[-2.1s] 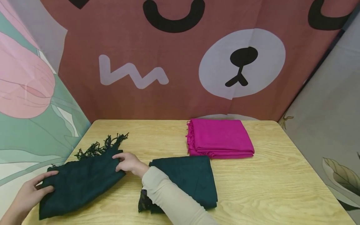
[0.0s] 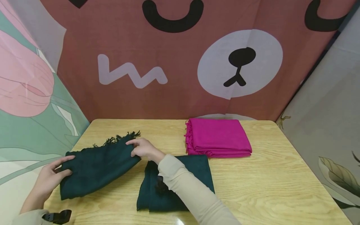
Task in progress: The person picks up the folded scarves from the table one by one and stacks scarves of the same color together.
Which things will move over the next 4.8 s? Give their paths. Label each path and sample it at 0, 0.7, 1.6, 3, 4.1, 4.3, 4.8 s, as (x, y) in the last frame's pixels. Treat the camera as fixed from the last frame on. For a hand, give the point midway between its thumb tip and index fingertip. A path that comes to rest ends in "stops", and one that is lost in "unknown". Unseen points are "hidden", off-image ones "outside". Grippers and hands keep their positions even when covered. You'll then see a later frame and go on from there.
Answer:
dark green fringed scarf: (100, 166) (105, 163) (111, 162) (117, 159) (125, 155) (126, 154) (129, 153)
left hand: (76, 163) (81, 159) (86, 156) (92, 152) (101, 149) (101, 148) (103, 146)
right hand: (129, 150) (134, 147) (139, 145) (146, 143) (154, 140) (155, 139) (158, 137)

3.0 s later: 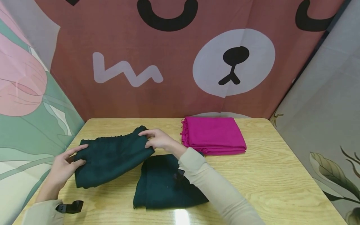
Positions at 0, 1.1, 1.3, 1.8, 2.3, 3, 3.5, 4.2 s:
dark green fringed scarf: (113, 157) (121, 153) (122, 152) (125, 151) (130, 150) (139, 149) (145, 150) (154, 149)
left hand: (87, 151) (96, 147) (97, 147) (99, 145) (104, 144) (112, 142) (117, 143) (127, 142)
right hand: (142, 141) (150, 138) (151, 137) (154, 136) (159, 135) (168, 136) (174, 139) (184, 140)

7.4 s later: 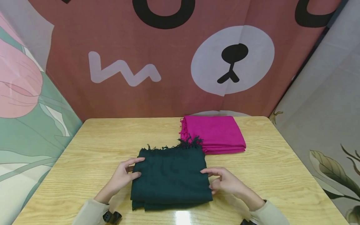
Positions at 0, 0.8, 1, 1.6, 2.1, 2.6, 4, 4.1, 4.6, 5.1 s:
dark green fringed scarf: (171, 175) (171, 176) (171, 176) (171, 175) (171, 175) (170, 175) (163, 174) (162, 174) (159, 173) (158, 172)
dark green folded scarf: (171, 206) (171, 206) (171, 206) (171, 206) (171, 206) (169, 207) (161, 206) (160, 206) (156, 205) (155, 204)
left hand: (145, 166) (145, 169) (144, 168) (142, 175) (144, 177) (144, 177) (138, 175) (137, 175) (134, 174) (133, 174)
right hand: (207, 179) (205, 182) (205, 180) (203, 175) (200, 178) (197, 178) (189, 176) (189, 176) (185, 175) (184, 174)

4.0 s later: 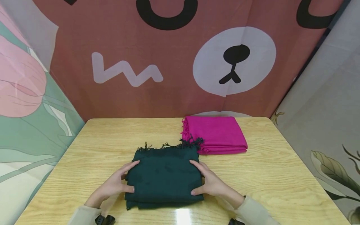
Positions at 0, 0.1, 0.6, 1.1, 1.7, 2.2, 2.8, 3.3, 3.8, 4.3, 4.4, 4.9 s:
dark green fringed scarf: (165, 174) (164, 174) (161, 173) (160, 172) (158, 171) (156, 170) (154, 168) (152, 166) (150, 164) (149, 161) (149, 160) (148, 157)
dark green folded scarf: (164, 205) (163, 205) (159, 203) (158, 203) (156, 201) (153, 200) (152, 198) (150, 195) (148, 192) (147, 189) (147, 188) (146, 184)
left hand: (140, 175) (139, 175) (136, 174) (135, 173) (133, 168) (132, 168) (130, 167) (129, 165) (128, 162) (127, 160) (127, 159) (127, 156)
right hand: (191, 176) (190, 176) (187, 175) (186, 174) (183, 172) (181, 171) (179, 169) (176, 167) (174, 164) (173, 161) (173, 160) (172, 158)

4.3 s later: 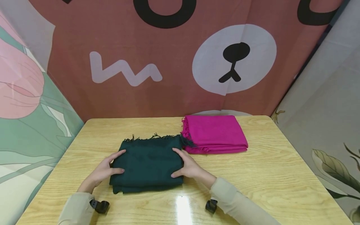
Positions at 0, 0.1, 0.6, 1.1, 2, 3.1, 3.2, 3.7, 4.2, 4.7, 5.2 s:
dark green fringed scarf: (148, 161) (148, 160) (148, 158) (147, 154) (147, 149) (147, 144) (147, 143) (148, 140) (149, 138) (149, 136) (149, 134)
dark green folded scarf: (147, 189) (147, 188) (146, 184) (145, 179) (145, 174) (145, 166) (145, 165) (146, 162) (147, 158) (147, 156) (148, 154)
right hand: (173, 161) (173, 160) (172, 158) (171, 154) (170, 149) (170, 143) (170, 143) (170, 140) (171, 137) (171, 135) (171, 133)

